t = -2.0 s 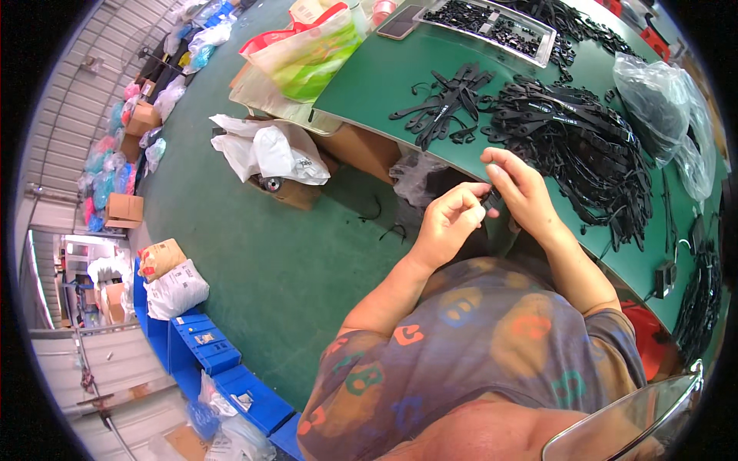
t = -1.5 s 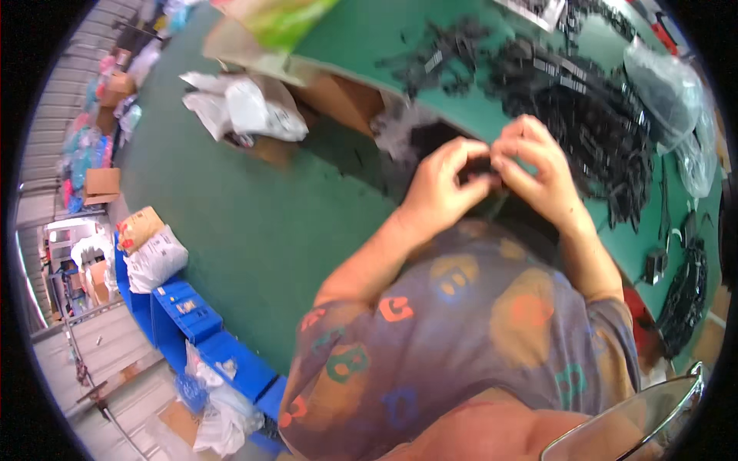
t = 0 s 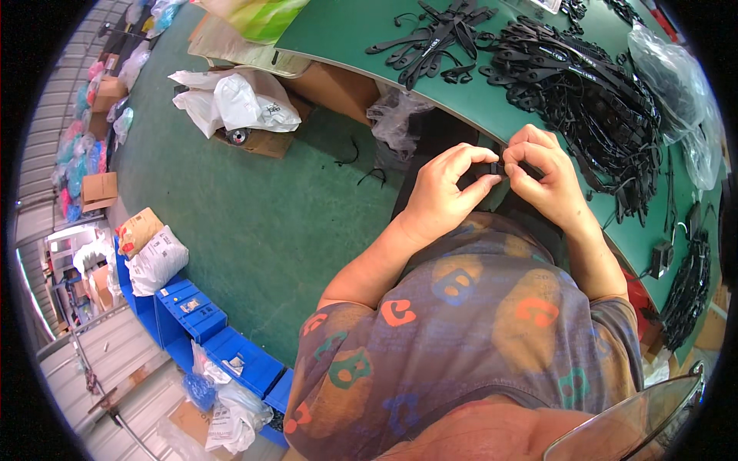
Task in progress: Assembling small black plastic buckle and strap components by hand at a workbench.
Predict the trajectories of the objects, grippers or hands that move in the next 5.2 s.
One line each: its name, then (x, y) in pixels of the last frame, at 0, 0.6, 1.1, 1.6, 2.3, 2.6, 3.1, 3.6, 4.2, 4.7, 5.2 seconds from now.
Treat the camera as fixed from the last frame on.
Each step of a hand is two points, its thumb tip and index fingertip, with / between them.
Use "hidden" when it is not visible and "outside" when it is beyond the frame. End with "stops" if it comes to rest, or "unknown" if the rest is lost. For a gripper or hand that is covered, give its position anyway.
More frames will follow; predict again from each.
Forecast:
black strap with buckle: (489, 169) (486, 165) (485, 164) (491, 168) (491, 168) (488, 167) (490, 168) (486, 149) (494, 160) (499, 167) (500, 170)
left hand: (491, 181)/(492, 159) (493, 178)/(490, 155) (485, 174)/(485, 153) (489, 180)/(490, 155) (488, 180)/(488, 157) (485, 178)/(486, 155) (491, 183)/(492, 157) (480, 162)/(475, 157) (476, 151)/(474, 146) (484, 166)/(480, 147) (494, 183)/(498, 159)
right hand: (512, 171)/(512, 164) (509, 170)/(510, 163) (506, 169)/(507, 164) (516, 176)/(515, 175) (513, 170)/(513, 167) (509, 171)/(509, 169) (503, 173)/(497, 165) (496, 167)/(503, 156) (496, 174)/(503, 153) (514, 177)/(506, 153) (517, 180)/(516, 169)

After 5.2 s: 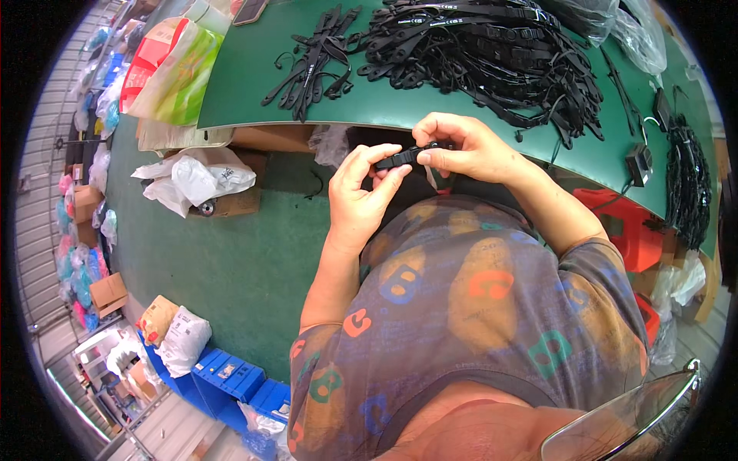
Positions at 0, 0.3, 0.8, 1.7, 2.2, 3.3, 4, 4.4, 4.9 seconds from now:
black strap with buckle: (404, 157) (408, 155) (414, 170) (430, 145) (438, 145) (428, 150) (432, 149) (426, 151) (419, 156)
small black plastic clip: hidden hidden hidden (602, 74) hidden (432, 144) (445, 138) (433, 140) hidden
left hand: (405, 171)/(397, 148) (409, 171)/(399, 148) (427, 187)/(411, 163) (423, 157)/(433, 143) (432, 145)/(438, 148) (414, 150)/(426, 146) (414, 155)/(428, 153) (412, 159)/(418, 151) (400, 155)/(410, 143)
right hand: (423, 159)/(420, 148) (428, 158)/(426, 147) (437, 172)/(427, 169) (605, 65)/(607, 66) (558, 104)/(548, 104) (439, 145)/(437, 135) (452, 121)/(459, 144) (447, 125)/(448, 145) (438, 160)/(424, 143)

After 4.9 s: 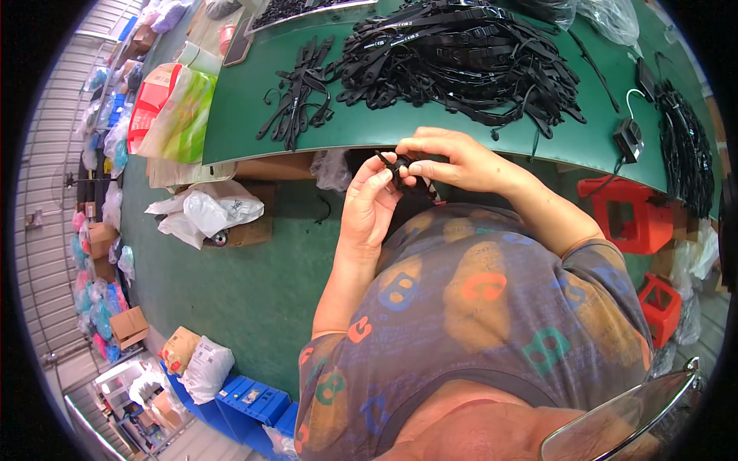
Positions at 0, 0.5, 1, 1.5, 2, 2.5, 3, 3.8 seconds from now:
black strap with buckle: (399, 168) (406, 169) (410, 177) (410, 176) (406, 180) (400, 172) (399, 170) (409, 74)
left hand: (382, 170)/(390, 158) (390, 173)/(395, 175) (399, 177)/(396, 179) (408, 180)/(402, 166) (418, 191)/(411, 176) (394, 185)/(386, 167) (385, 185)/(373, 164) (327, 110)/(320, 102)
right hand: (416, 170)/(403, 156) (418, 174)/(404, 162) (416, 185)/(400, 172) (419, 182)/(424, 186) (423, 164)/(424, 186) (419, 155)/(425, 175) (411, 177)/(409, 151) (498, 61)/(488, 37)

